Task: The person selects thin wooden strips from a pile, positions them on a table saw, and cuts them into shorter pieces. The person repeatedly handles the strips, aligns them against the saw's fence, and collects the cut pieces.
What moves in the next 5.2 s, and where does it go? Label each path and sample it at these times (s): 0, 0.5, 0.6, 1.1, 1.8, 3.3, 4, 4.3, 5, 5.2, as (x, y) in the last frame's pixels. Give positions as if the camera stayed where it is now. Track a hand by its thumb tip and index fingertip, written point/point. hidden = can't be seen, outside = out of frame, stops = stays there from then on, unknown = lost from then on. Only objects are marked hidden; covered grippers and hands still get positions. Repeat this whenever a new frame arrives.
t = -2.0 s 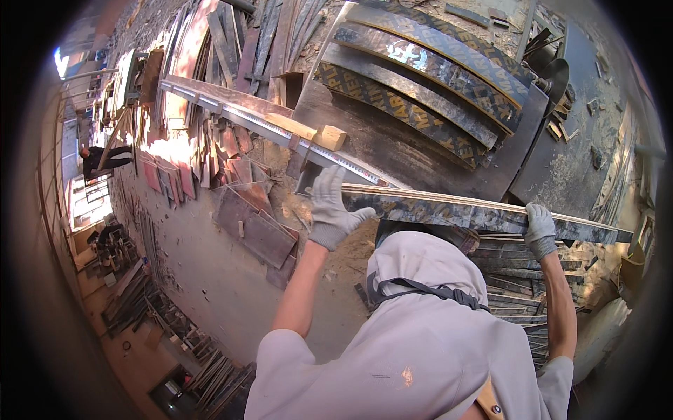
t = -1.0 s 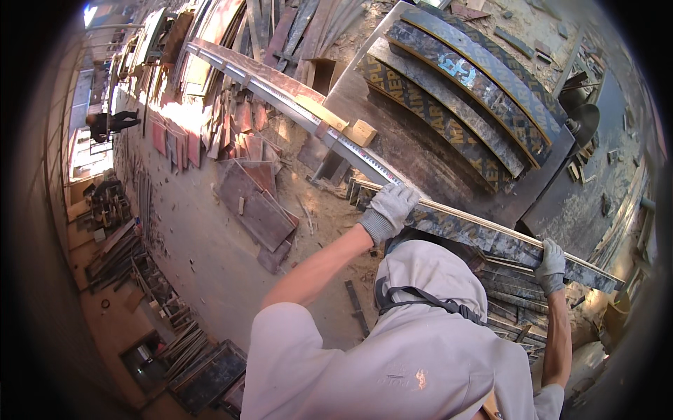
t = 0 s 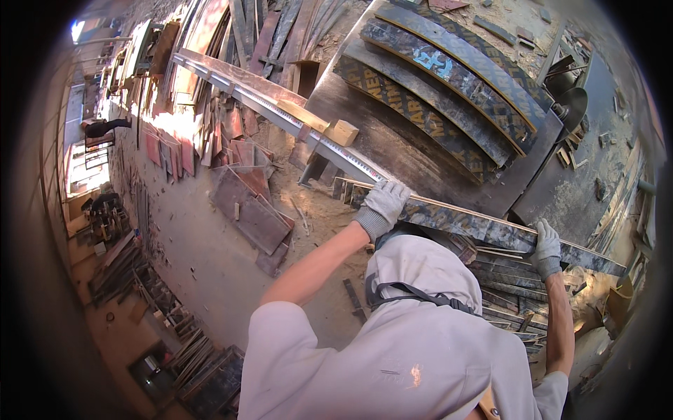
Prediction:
bundle of long dark plywood strips: (478, 227) (479, 226) (484, 228) (484, 226) (469, 238) (460, 229) (468, 236) (472, 238) (475, 239) (480, 241)
sliding saw table with ruler fence: (410, 157) (410, 157) (410, 157) (410, 157) (410, 157) (410, 157) (410, 157) (410, 157) (423, 163) (426, 160)
left hand: (398, 208)/(405, 189) (397, 206)/(405, 187) (397, 207)/(405, 187) (407, 183)/(418, 168) (413, 193)/(419, 173) (395, 178)/(401, 160) (386, 173)/(395, 157) (405, 190)/(418, 167) (439, 204)/(441, 190) (441, 202)/(442, 189)
right hand: (535, 248)/(539, 226) (534, 250)/(537, 226) (539, 247)/(542, 221) (533, 270)/(540, 255) (509, 278)/(514, 264) (497, 271)/(508, 251) (512, 278)/(520, 263) stops

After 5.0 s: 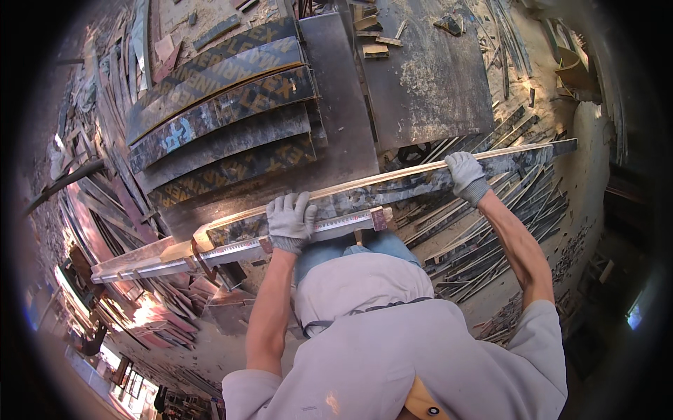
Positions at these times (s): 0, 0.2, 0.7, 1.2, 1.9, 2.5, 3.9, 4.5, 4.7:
bundle of long dark plywood strips: (379, 190) (383, 187) (385, 184) (385, 180) (371, 178) (389, 173) (397, 172) (480, 198) (476, 201)
sliding saw table with ruler fence: (276, 189) (274, 185) (278, 171) (280, 161) (262, 177) (273, 178) (289, 199) (287, 205) (288, 215)
left hand: (314, 207)/(306, 194) (312, 205)/(304, 193) (310, 201)/(303, 190) (309, 196)/(303, 188) (309, 191)/(304, 186) (322, 223)/(308, 183) (307, 216)/(312, 186) (312, 216)/(313, 178) (319, 228)/(314, 184)
right hand: (455, 177)/(448, 161) (456, 177)/(449, 160) (446, 178)/(438, 150) (432, 172)/(429, 156) (436, 171)/(432, 148) (425, 165)/(422, 149) (428, 166)/(426, 151) (440, 215)/(434, 204) (436, 236)/(429, 225)

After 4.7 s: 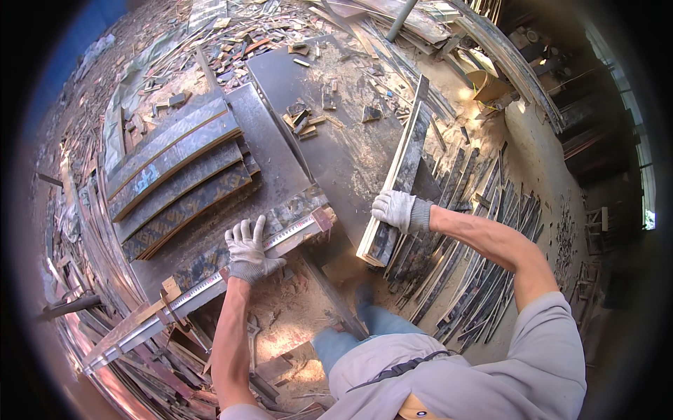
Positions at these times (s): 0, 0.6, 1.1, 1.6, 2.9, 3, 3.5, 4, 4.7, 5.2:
bundle of long dark plywood strips: (405, 170) (353, 105) (325, 90) (331, 96) (338, 89) (338, 92) (330, 90) (323, 86) (328, 86) (328, 89)
bundle of short mottled plywood strips: (258, 231) (250, 249) (250, 259) (256, 250) (215, 122) (144, 140) (195, 244) (202, 225) (184, 206) (190, 222)
sliding saw table with ruler fence: (231, 215) (218, 235) (220, 247) (227, 256) stops
left hand: (281, 263)/(261, 216) (268, 253)/(253, 239) (278, 256)/(261, 241) (284, 251)/(262, 242) (240, 123)/(216, 106) (132, 104)/(120, 103) (94, 269)/(100, 267) (120, 261)/(128, 251) (169, 198)/(166, 238) (170, 213)/(171, 243)
right hand: (393, 224)/(379, 215) (349, 169)/(337, 159) (334, 138)/(312, 129) (339, 142)/(318, 134) (353, 139)/(328, 123) (351, 142)/(326, 128) (341, 134)/(319, 123) (336, 130)/(311, 113) stops

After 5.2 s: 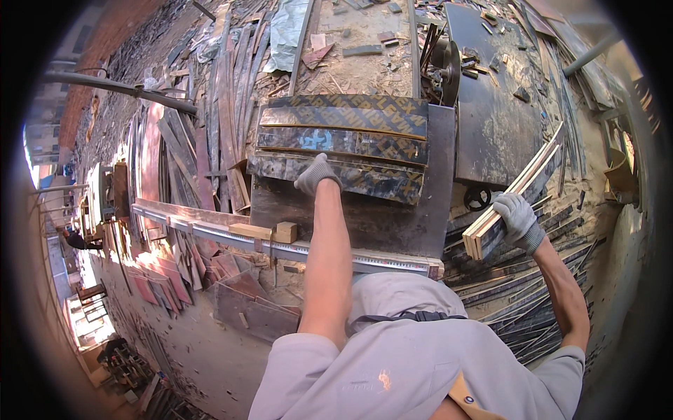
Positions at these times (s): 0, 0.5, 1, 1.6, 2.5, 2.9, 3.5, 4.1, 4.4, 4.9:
bundle of long dark plywood strips: (525, 190) (523, 190) (521, 191) (523, 194) (452, 210) (454, 220) (440, 231) (436, 246) (440, 251) (423, 254)
bundle of short mottled plywood strips: (336, 176) (330, 209) (337, 203) (331, 195) (335, 192) stops
left hand: (323, 158)/(306, 179) (314, 186)/(309, 200) (309, 198)/(307, 200) (308, 180)/(314, 186) (332, 242)/(334, 240) (325, 245)/(328, 245) (316, 224)/(319, 224) (328, 216)/(323, 215) (390, 247)/(384, 229) (367, 251)/(362, 232)
right hand: (503, 223)/(497, 206) (501, 227)/(499, 207) (503, 224)/(496, 206) (502, 225)/(494, 205) (501, 195)/(496, 175) (498, 202)/(495, 192) (489, 239)/(486, 211) (492, 252)/(489, 237) (487, 255)/(485, 241) (469, 261)/(466, 248)

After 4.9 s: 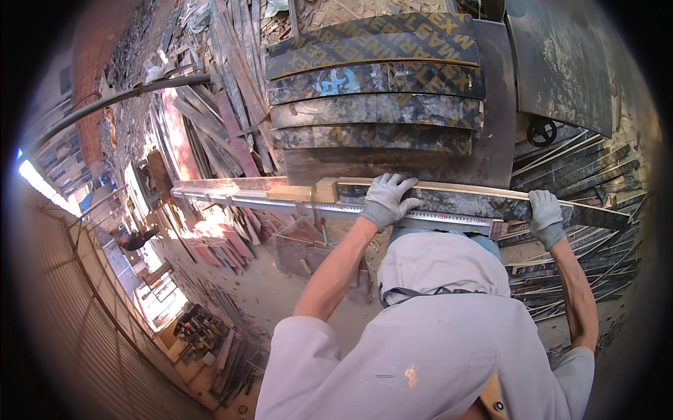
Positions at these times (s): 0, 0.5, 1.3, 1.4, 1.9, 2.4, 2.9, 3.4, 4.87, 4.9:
bundle of long dark plywood strips: (484, 203) (487, 196) (540, 206) (535, 216) (519, 230) (509, 224) (505, 220) (508, 217) (566, 291) (568, 288)
sliding saw table with ruler fence: (391, 166) (391, 166) (403, 163) (403, 158) (407, 147) (419, 140) (423, 144) (425, 148) (430, 152) (429, 153)
left hand: (420, 202)/(413, 178) (408, 201)/(402, 179) (453, 212)/(448, 183) (452, 207)/(446, 182) (450, 198)/(444, 179) (449, 194)/(442, 176) (450, 193)/(443, 176) (448, 189)/(442, 175) (446, 181)/(437, 169) (447, 182)/(438, 169)
right hand: (534, 210)/(532, 195) (529, 211)/(528, 187) (542, 214)/(541, 196) (542, 215)/(541, 195) (541, 208)/(542, 189) (542, 210)/(545, 190) (543, 208)/(546, 191) (542, 207)/(546, 191) (538, 245)/(541, 230) (540, 242)/(544, 225)

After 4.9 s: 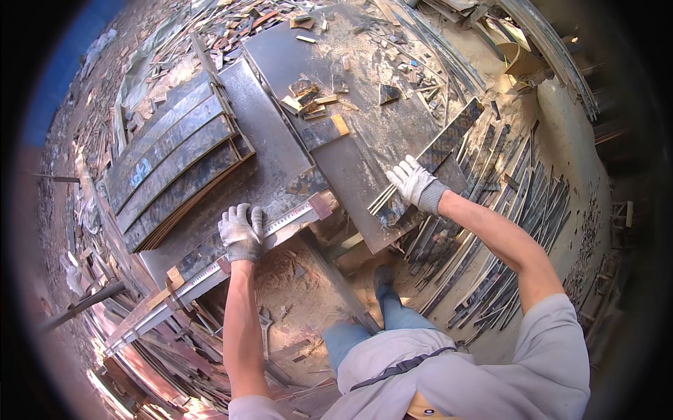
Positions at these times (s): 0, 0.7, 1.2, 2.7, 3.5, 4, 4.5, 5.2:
bundle of long dark plywood strips: (433, 157) (335, 65) stops
bundle of short mottled plywood strips: (254, 224) (254, 238) (245, 228) (186, 206) (171, 145) (174, 145) (172, 140) (172, 140)
small dark plywood piece with orange end: (325, 131) (325, 131) (325, 131) (325, 131) (325, 131) (325, 131) (278, 76) (329, 221)
sliding saw table with ruler fence: (229, 196) (218, 224) (227, 233) stops
left hand: (259, 210)/(249, 207) (280, 242)/(254, 208) (252, 232)/(247, 206) (187, 220)/(187, 192) (173, 155)/(166, 130) (176, 148)/(173, 139) (172, 141)/(156, 132) (324, 236)/(301, 203)
right hand: (405, 189)/(390, 172) (316, 187)/(323, 181) (307, 166)/(310, 165) (237, 158)/(259, 159) (219, 101)/(236, 102) (255, 82)/(259, 75) (285, 77)/(288, 64) (338, 205)/(322, 184)

